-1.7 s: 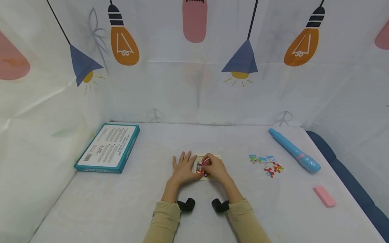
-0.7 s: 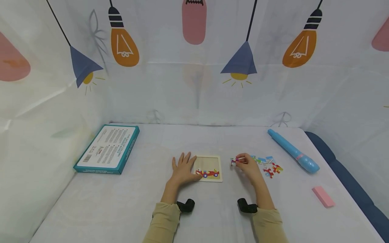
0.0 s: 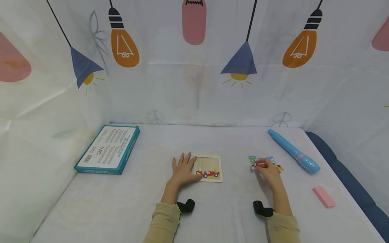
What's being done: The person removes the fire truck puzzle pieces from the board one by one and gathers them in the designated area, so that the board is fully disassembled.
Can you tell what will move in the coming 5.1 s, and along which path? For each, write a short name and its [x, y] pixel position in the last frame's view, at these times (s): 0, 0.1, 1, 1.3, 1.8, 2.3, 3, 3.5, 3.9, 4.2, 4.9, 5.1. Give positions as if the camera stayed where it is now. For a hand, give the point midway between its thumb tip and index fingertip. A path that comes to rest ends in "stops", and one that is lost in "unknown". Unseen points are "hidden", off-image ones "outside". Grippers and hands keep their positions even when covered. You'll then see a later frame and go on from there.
corner puzzle piece with truck end and wheel: [216, 174] [216, 174] [216, 174] [216, 174] [216, 174] [216, 174] [216, 173] [224, 169] [240, 168] [252, 168] [271, 174] [277, 177]
right hand: [259, 167] [260, 168] [251, 164] [241, 164] [229, 165] [216, 174] [216, 176] [225, 169] [241, 167] [254, 169] [276, 174] [282, 177]

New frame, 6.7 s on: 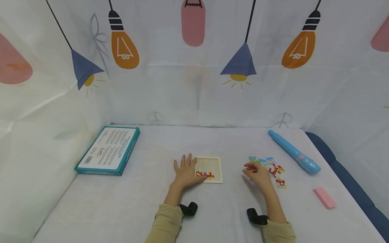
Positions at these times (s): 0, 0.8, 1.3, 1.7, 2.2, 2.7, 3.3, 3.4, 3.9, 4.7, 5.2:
edge puzzle piece with red chassis and wheel: [208, 175] [208, 175] [208, 175] [208, 175] [206, 175] [221, 169] [244, 169] [248, 172] [264, 179] [266, 182] [268, 182]
right hand: [246, 170] [219, 171] [209, 176] [207, 180] [209, 178] [224, 171] [249, 172] [252, 173] [269, 179] [271, 179] [248, 167]

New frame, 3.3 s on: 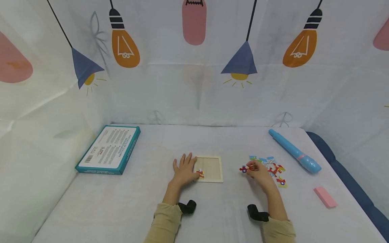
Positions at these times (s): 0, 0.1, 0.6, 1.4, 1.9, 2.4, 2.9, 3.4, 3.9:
edge puzzle piece with red chassis and wheel: [245, 169] [249, 171] [265, 179] [267, 182] [268, 182] stops
right hand: [249, 171] [253, 172] [270, 178] [272, 178] [249, 167] [225, 165] [214, 168] [201, 174] [201, 173]

